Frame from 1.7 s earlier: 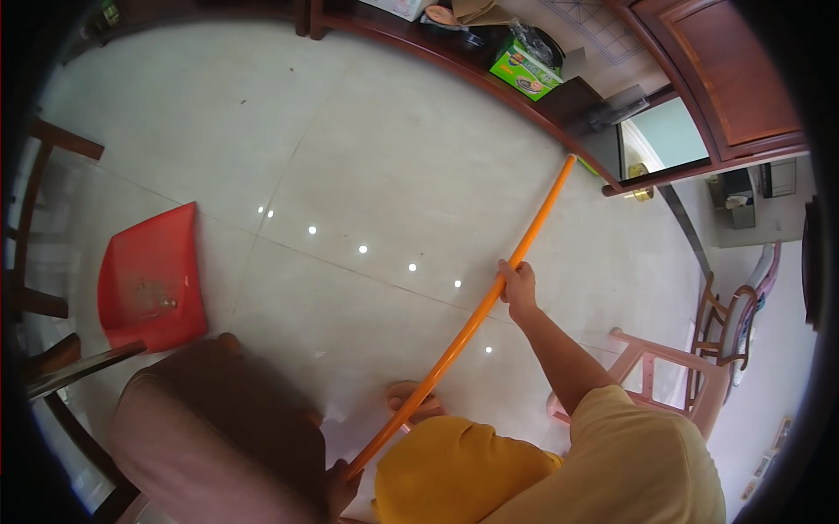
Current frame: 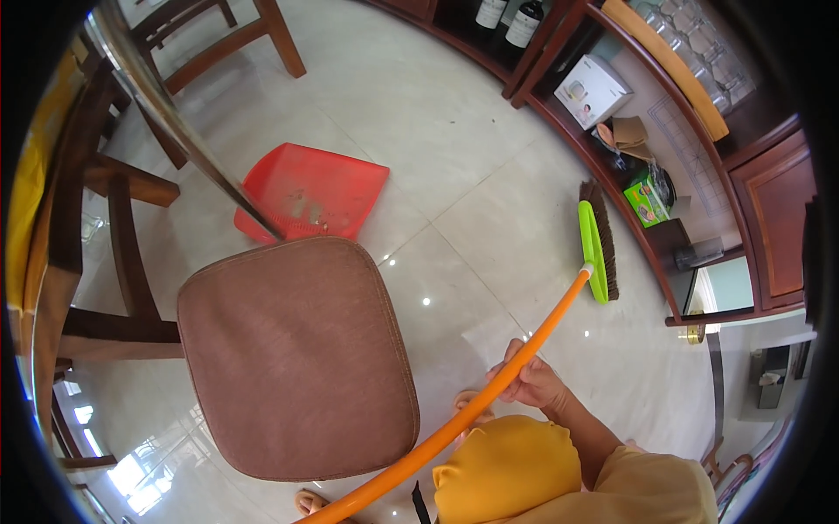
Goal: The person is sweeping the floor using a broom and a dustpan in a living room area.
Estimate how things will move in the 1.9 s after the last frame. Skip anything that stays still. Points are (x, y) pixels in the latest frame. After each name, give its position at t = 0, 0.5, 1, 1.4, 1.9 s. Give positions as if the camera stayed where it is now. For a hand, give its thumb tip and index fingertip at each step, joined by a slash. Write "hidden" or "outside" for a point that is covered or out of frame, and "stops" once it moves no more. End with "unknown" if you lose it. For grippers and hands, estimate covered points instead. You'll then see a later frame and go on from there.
broom with orange handle and green head: (524, 354) (434, 239) (380, 161) (328, 126) (464, 117)
right hand: (522, 361)/(510, 363) (461, 207)/(447, 218) (380, 144)/(370, 160) (314, 159)/(304, 198) (533, 241)/(520, 247)

